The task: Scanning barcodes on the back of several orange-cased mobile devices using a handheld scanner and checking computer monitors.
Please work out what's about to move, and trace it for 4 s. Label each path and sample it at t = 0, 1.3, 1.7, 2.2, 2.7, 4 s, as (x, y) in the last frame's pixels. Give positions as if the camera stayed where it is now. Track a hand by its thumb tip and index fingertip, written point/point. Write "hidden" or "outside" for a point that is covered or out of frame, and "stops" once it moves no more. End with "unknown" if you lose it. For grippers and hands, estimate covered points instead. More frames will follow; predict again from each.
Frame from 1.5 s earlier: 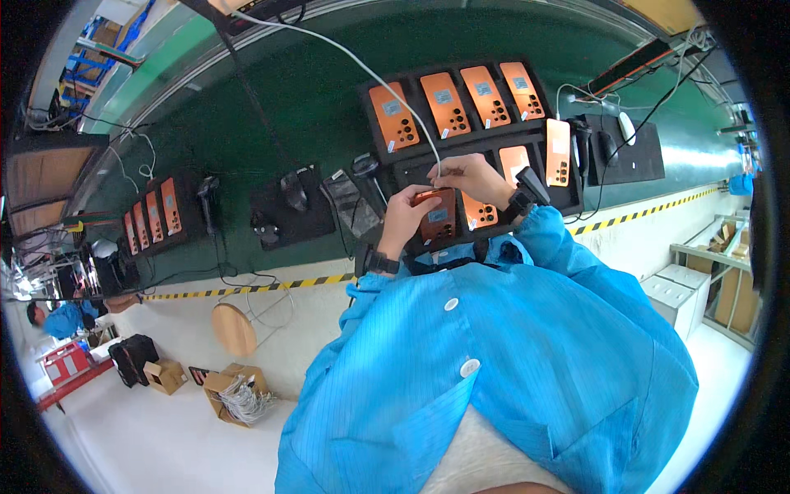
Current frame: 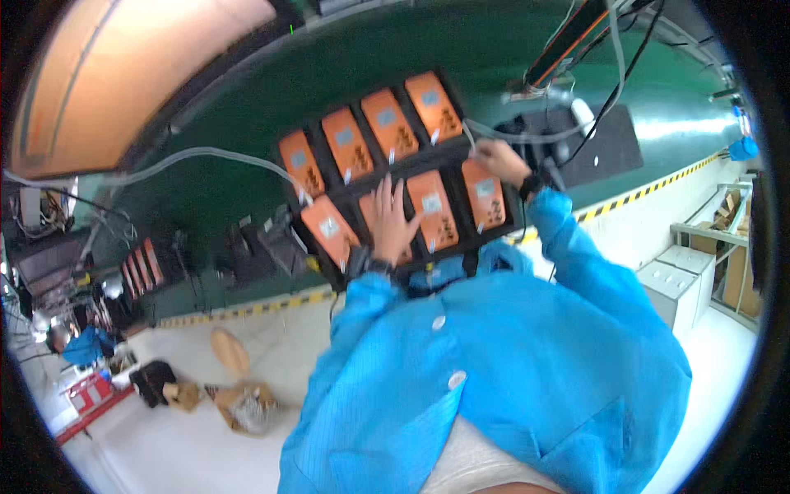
black barcode scanner: (521, 136) (459, 205) (460, 209) (510, 141) (512, 148) (512, 148)
white USB cable: (562, 136) (562, 144) (562, 144) (562, 144) (595, 108) (584, 117)
left hand: (424, 212)/(401, 181) (434, 196)/(408, 170) (436, 199)/(407, 170) (440, 203)/(424, 198) (443, 187)/(421, 182) (417, 213)/(399, 203)
right hand: (473, 153)/(478, 157) (468, 230)/(476, 216) (470, 231)/(479, 218) (505, 156)/(516, 144) (494, 181)/(495, 178) (443, 186)/(436, 172)

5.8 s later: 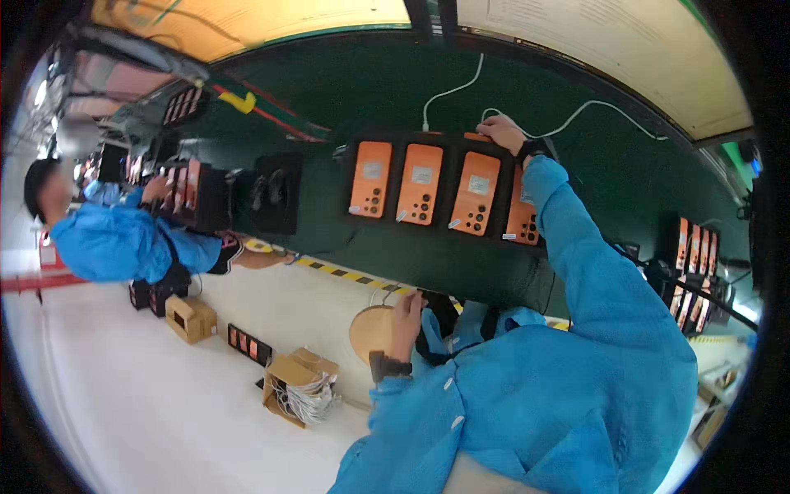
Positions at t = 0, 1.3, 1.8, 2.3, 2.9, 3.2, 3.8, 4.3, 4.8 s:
orange smartphone: (523, 207) (523, 207) (523, 207) (523, 207) (523, 207) (524, 202) (538, 219) (541, 222) (535, 220)
black barcode scanner: (561, 216) (561, 216) (580, 244) (549, 218) (573, 209) stops
white USB cable: (580, 111) (582, 164) (582, 164) (582, 164) (582, 164) (582, 164) (585, 147) (590, 158) (591, 160)
left hand: (419, 299)/(421, 297) (528, 199)/(519, 153) (530, 201)/(521, 152) (525, 194)/(522, 151) (522, 215)/(512, 185) (528, 194)/(509, 176) (541, 206)/(538, 194) (543, 214)/(543, 198) (536, 212)/(532, 194)
right hand: (477, 126)/(481, 132) (563, 235)/(570, 243) (557, 254)/(559, 251) (535, 238)/(533, 238) (559, 219)/(566, 223) (567, 234)/(572, 226) (563, 190)/(558, 186) (549, 193)/(546, 191) (542, 194)/(541, 182)

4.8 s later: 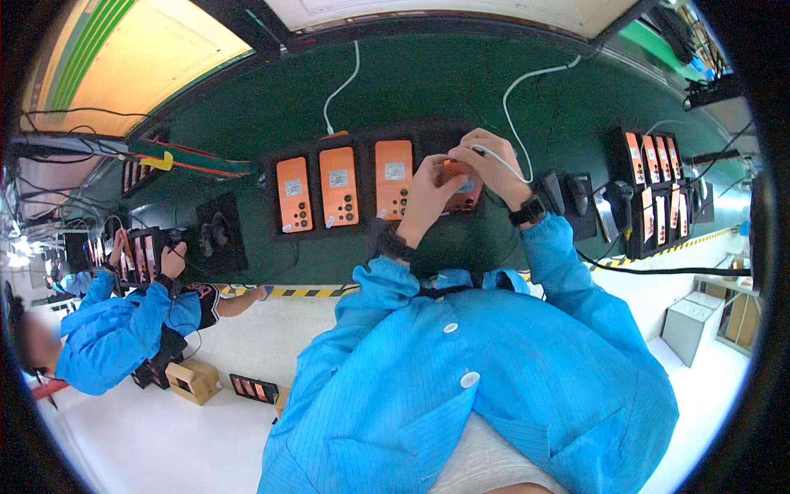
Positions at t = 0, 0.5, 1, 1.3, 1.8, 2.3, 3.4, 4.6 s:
orange smartphone: (459, 185) (451, 165) stops
orange smartphone: (294, 194) (294, 194) (294, 194) (294, 194) (294, 194) (294, 194) (295, 202) (277, 212)
black barcode scanner: (262, 182) (262, 182) (277, 183) (275, 181) (270, 213) (275, 209) (262, 178) (262, 178)
white USB cable: (341, 86) (341, 86) (352, 90) (350, 92) (324, 108) (333, 107) (337, 113) (311, 132)
left hand: (459, 178)/(451, 161) (290, 222)/(291, 218) (286, 204)/(283, 205) (284, 189)/(283, 190) (287, 230)/(289, 236) (293, 227)/(295, 235) (295, 177)/(289, 163) (286, 197)/(273, 181)
right hand: (458, 158)/(454, 147) (380, 140)/(387, 136) (345, 123)/(355, 126) (343, 141)/(354, 136) (312, 189)/(321, 165) (312, 190)/(320, 162) (313, 183)/(321, 178) (272, 186)/(278, 183)

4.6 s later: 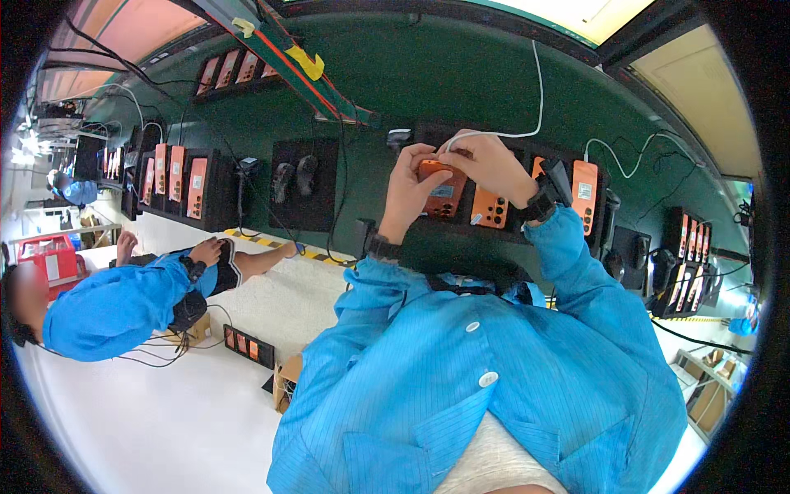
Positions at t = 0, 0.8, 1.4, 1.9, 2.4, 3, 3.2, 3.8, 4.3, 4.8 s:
orange smartphone: (441, 188) (454, 166) stops
white USB cable: (533, 128) (546, 103) (546, 103) (546, 103) hidden hidden hidden hidden hidden hidden
left hand: (448, 173)/(432, 150) (505, 209)/(497, 203) (622, 331)/(620, 330) (661, 300)/(659, 290) (658, 299)/(654, 300) (661, 285)/(657, 277) (661, 283)/(660, 274) (653, 292)/(648, 284) (647, 292)/(643, 282) (652, 306)/(650, 299)
right hand: (448, 158)/(448, 155) (513, 308)/(509, 302) (627, 337)/(622, 331) (660, 335)/(656, 333) (683, 284)/(679, 280) (684, 291)/(681, 289) (690, 292)/(688, 289) (686, 292)/(688, 290) (686, 292)/(688, 288) (669, 257)/(668, 253)

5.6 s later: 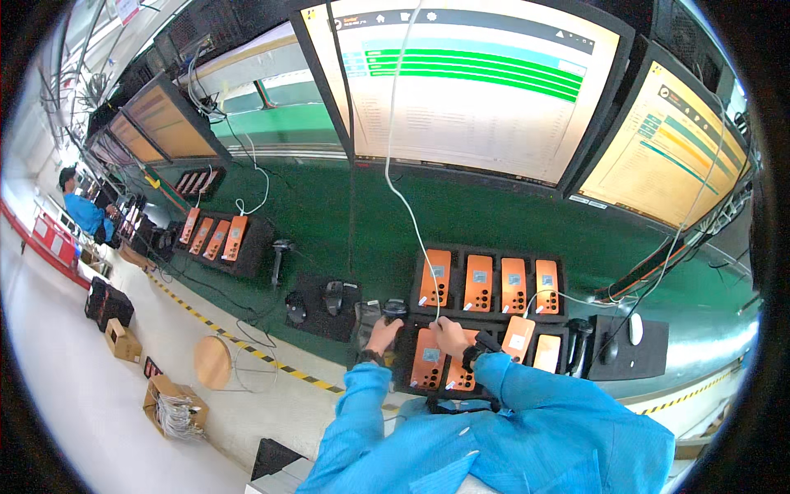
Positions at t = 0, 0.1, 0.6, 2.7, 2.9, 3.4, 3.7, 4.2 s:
black barcode scanner: (394, 312) (384, 317) (393, 365) (459, 363) (458, 363) (459, 368) (455, 366) (456, 358)
white USB cable: (393, 188) (384, 200) (402, 234) (386, 222) (388, 223) (417, 250) stops
left hand: (400, 320)/(395, 319) (394, 327)/(390, 324) (406, 378)/(398, 373) (464, 373)/(457, 378) (463, 373)/(457, 379) (464, 380)/(455, 388) (460, 381)/(451, 389) (457, 369)/(450, 380)
right hand: (431, 325)/(436, 329) (430, 325)/(435, 329) (453, 315)/(463, 313) (474, 340)/(477, 333) (475, 337)/(478, 331) (473, 340)/(481, 331) (475, 341)/(479, 331) (468, 349)/(479, 331)

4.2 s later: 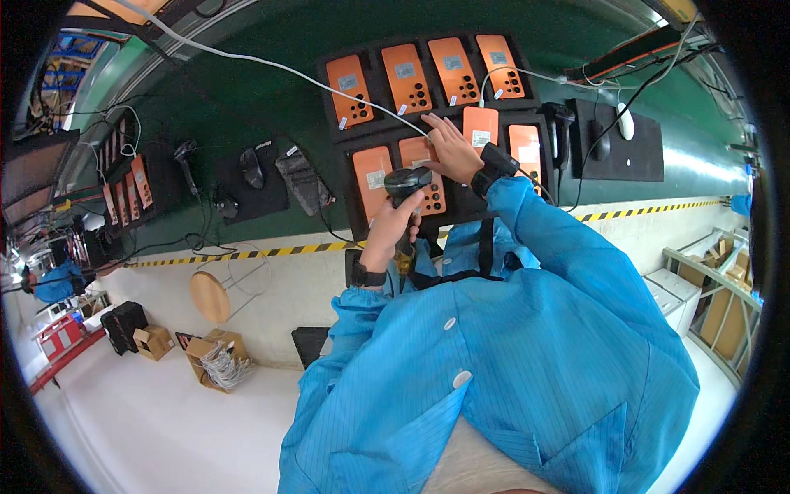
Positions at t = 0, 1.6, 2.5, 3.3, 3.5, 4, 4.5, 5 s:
orange smartphone: (374, 183) (374, 183) (374, 183) (374, 183) (360, 183) (348, 84) (340, 87) (340, 87)
orange smartphone: (421, 169) (432, 191) (414, 159) (414, 159) (409, 145) (389, 60) stops
orange smartphone: (480, 131) (480, 131) (468, 160) (473, 174) (480, 159) (449, 65) stops
orange smartphone: (525, 152) (525, 152) (525, 152) (525, 152) (539, 143) (503, 58) stops
black barcode scanner: (557, 122) (557, 122) (557, 122) (557, 122) (555, 125) (552, 131) (549, 136) (533, 174)
black barcode scanner: (406, 185) (316, 154) stops
white USB cable: (290, 68) (303, 36) (267, 4) stops
white USB cable: (605, 86) (605, 86) (612, 94) (638, 134) (645, 145) (634, 109) (639, 114) (639, 114)
black foam phone tray: (449, 177) (449, 177) (449, 177) (451, 173) (450, 155) (427, 67) stops
left hand: (418, 193)/(416, 208) (428, 181)/(423, 172) (366, 155)/(351, 145) (349, 204)/(335, 201) (333, 200)/(316, 196) (327, 106)/(310, 100) (512, 166)/(491, 147) (508, 157)/(491, 143)
right hand: (428, 162)/(433, 137) (436, 168)/(432, 166) (463, 117)/(470, 113) (543, 171)/(551, 173) (562, 156)/(570, 157) (539, 78)/(549, 78) (547, 149)/(558, 145) (532, 194)/(543, 187)

